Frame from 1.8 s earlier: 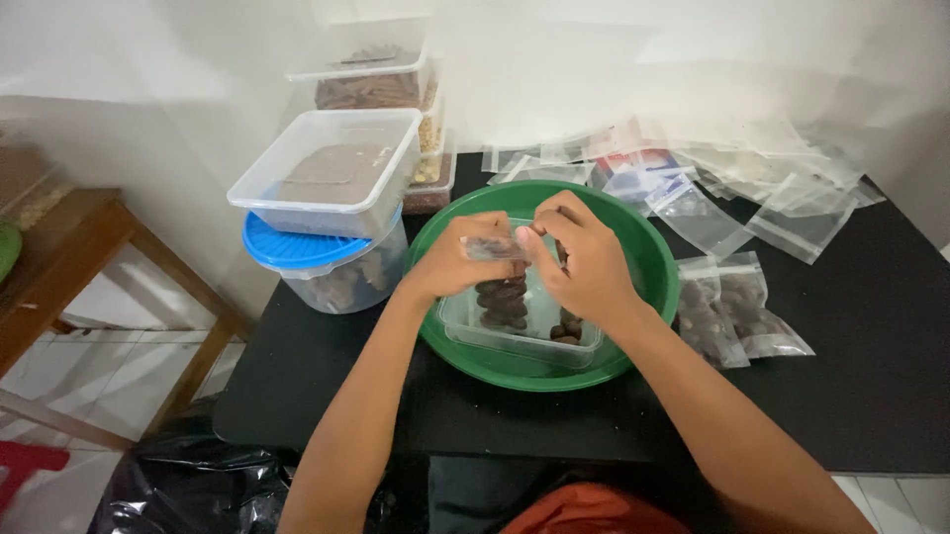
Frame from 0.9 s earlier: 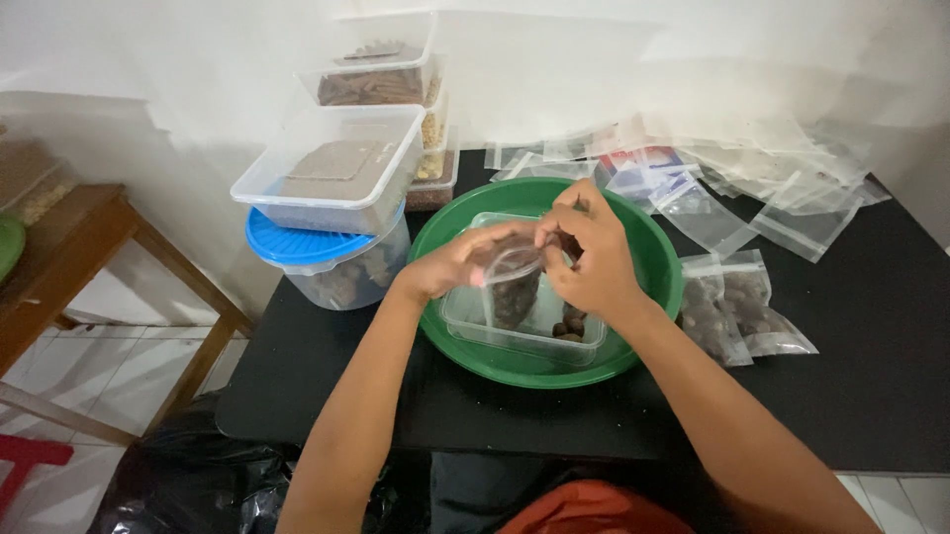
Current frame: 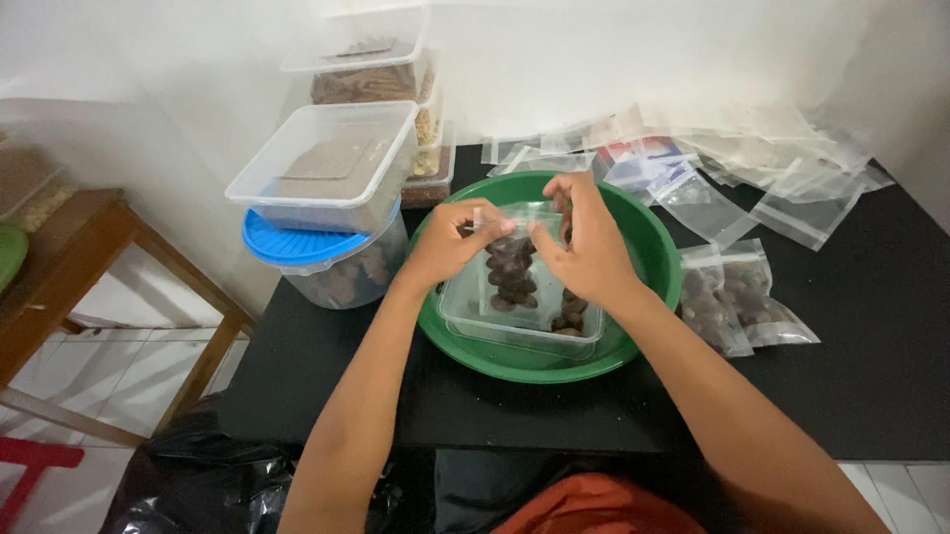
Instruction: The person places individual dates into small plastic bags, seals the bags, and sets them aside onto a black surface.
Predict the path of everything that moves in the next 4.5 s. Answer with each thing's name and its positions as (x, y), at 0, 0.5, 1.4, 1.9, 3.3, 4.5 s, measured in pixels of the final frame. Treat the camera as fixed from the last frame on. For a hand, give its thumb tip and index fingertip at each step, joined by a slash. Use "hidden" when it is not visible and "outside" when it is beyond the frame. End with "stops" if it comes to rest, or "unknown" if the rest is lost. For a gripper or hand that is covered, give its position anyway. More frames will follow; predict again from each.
left hand: (512, 222)/(515, 230) (510, 219)/(509, 222) (507, 223)/(506, 223) (508, 225)/(505, 222) (499, 216)/(508, 212) (515, 224)/(518, 222)
right hand: (539, 222)/(547, 201) (533, 230)/(542, 238) (538, 218)/(536, 223) (536, 223)/(535, 229) (543, 219)/(547, 232) (531, 230)/(531, 236)

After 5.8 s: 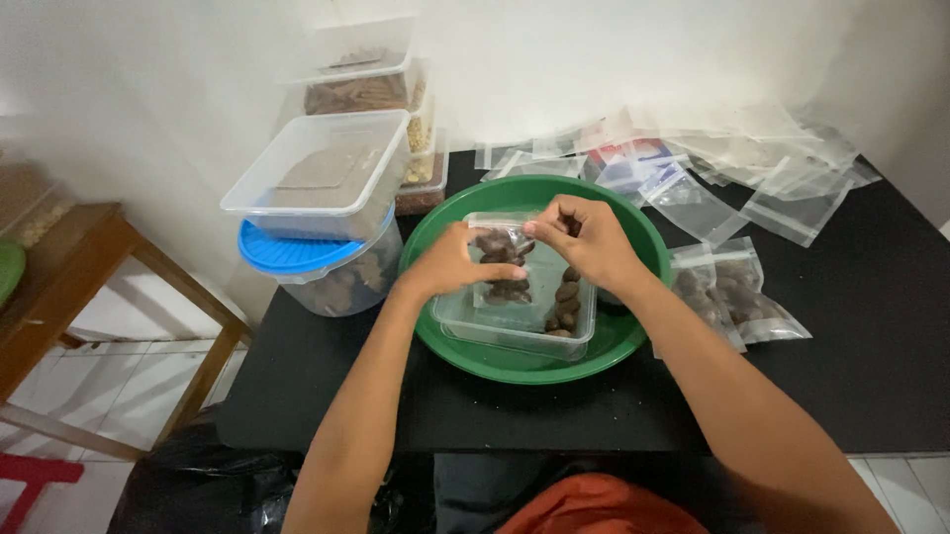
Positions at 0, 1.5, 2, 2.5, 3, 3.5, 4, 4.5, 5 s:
clear zip bag filled with dates: (503, 263) (500, 235) (493, 252) (492, 247) (529, 234) (755, 239) (685, 273) stops
small clear zip bag: (698, 209) (698, 209) (698, 209) (698, 209) (698, 209) (698, 209) (698, 209) (695, 202) (709, 117)
left hand: (528, 281)/(504, 249) (521, 221)/(477, 240) (486, 197)/(457, 251) (478, 179)/(457, 241) (526, 201)/(506, 166) (634, 228)/(640, 201) (657, 191)/(647, 166) (694, 164)/(672, 165) (685, 97)/(677, 104)
right hand: (529, 226)/(546, 241) (533, 220)/(545, 243) (514, 233)/(542, 268) (502, 240)/(503, 226) (523, 218)/(523, 209) (749, 203)/(769, 201) (682, 206)/(699, 193) (705, 203)/(707, 174) (715, 133)/(731, 104)

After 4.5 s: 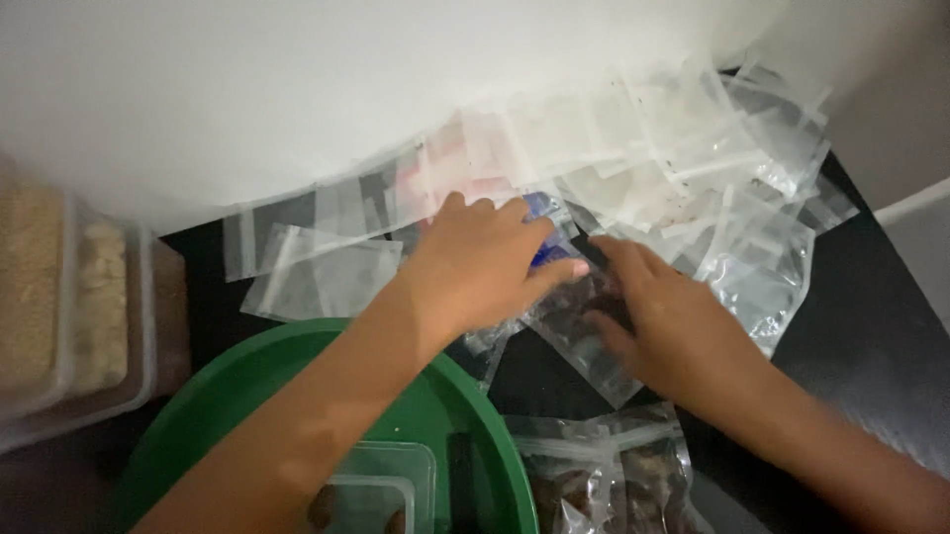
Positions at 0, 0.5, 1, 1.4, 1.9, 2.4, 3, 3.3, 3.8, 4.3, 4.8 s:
small clear zip bag: (579, 326) (566, 378) outside outside outside outside outside outside outside outside outside
left hand: (569, 269)/(538, 241) (502, 348)/(495, 324) outside outside outside outside outside outside outside outside outside
right hand: (594, 323)/(594, 254) (588, 344)/(615, 293) outside outside outside outside outside outside outside outside outside

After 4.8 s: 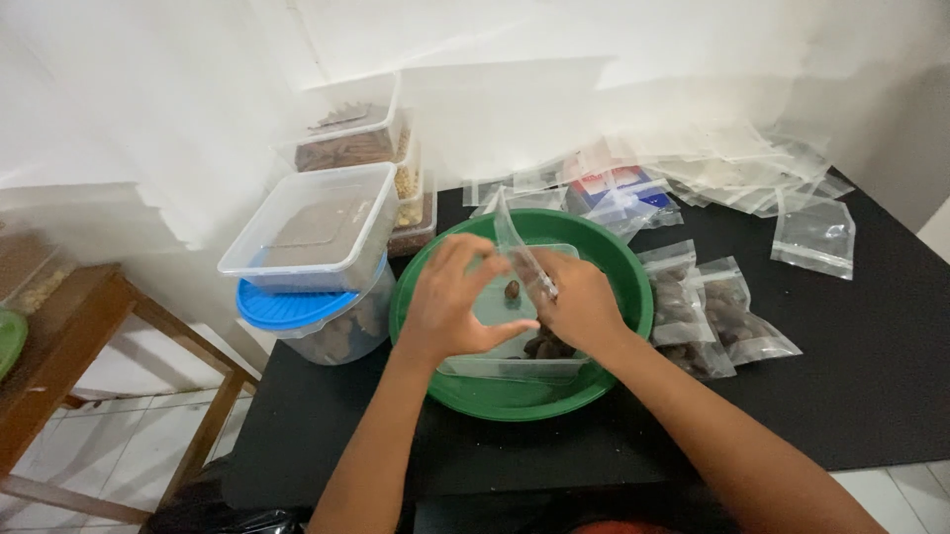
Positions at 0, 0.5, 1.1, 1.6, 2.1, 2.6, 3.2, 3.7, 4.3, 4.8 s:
small clear zip bag: (520, 249) (527, 283) (495, 286) (493, 294) (499, 295) (498, 290) (476, 259) (480, 258) (478, 259) (473, 259)
handful of dark brown dates: (548, 347) (548, 347) (548, 347) (548, 347) (548, 347) (548, 347) (512, 326) (507, 333) (511, 329) (515, 287)
left hand: (534, 323)/(509, 275) (524, 324)/(536, 247) (514, 325)/(510, 262) (511, 318)/(514, 277) (515, 325)/(519, 278) (521, 315)/(520, 266) (510, 277)/(470, 214) (514, 279)/(469, 214) (513, 281)/(469, 217) (496, 268)/(465, 219)
right hand: (525, 280)/(512, 266) (521, 277)/(522, 263) (508, 314)/(496, 301) (507, 318)/(518, 322) (512, 311)/(524, 323) (506, 308)/(505, 317) (489, 335)/(505, 307) (510, 357)/(515, 331) (518, 347)/(536, 347) (496, 299)/(506, 293)

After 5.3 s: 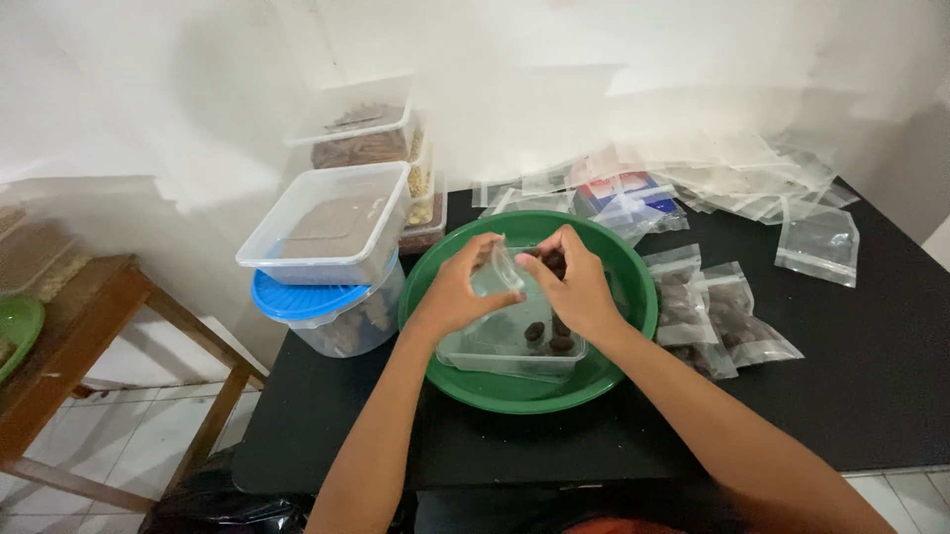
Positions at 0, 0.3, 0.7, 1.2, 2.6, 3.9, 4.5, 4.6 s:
handful of dark brown dates: (551, 263) (547, 268) (544, 269) (540, 263) (527, 260) (507, 288) (504, 301) (505, 301)
left hand: (524, 301)/(502, 240) (527, 312)/(506, 246) (529, 312)/(508, 246) (533, 313)/(511, 246) (531, 306)/(504, 243) (504, 283)/(495, 276) (512, 301)/(508, 294) (511, 302)/(508, 295)
right hand: (523, 256)/(541, 260) (523, 254)/(524, 263) (524, 267)/(519, 266) (547, 275)/(526, 256) (525, 256)/(510, 245) (541, 248)/(532, 264) (534, 260)/(533, 280) (535, 257)/(534, 277)

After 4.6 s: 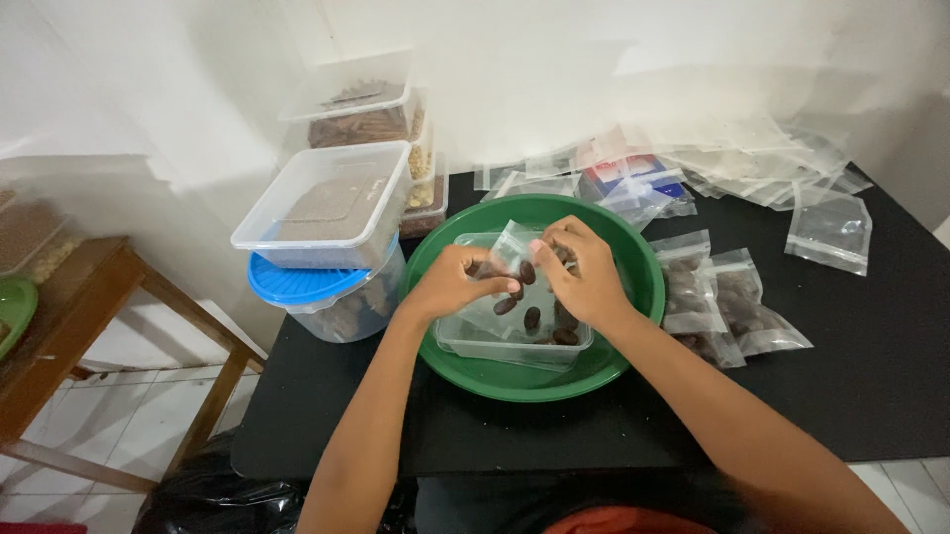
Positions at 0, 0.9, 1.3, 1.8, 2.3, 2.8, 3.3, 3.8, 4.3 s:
handful of dark brown dates: (511, 286) (512, 294) (511, 293) (510, 291) (505, 294) (496, 300) (492, 300) (494, 291) (494, 288)
left hand: (515, 287)/(512, 280) (516, 276)/(516, 275) (516, 272)/(515, 276) (512, 261)/(511, 266) (511, 263)/(513, 270) (510, 271)/(514, 276) (511, 269)/(519, 274) (511, 299)/(520, 273) (508, 308)/(513, 282)
right hand: (540, 242)/(539, 262) (535, 244)/(549, 278) (531, 249)/(550, 279) (547, 235)/(552, 275) (530, 252)/(549, 282) (519, 275)/(523, 281) (520, 282)/(522, 292) (517, 287)/(528, 296) (526, 281)/(536, 299)

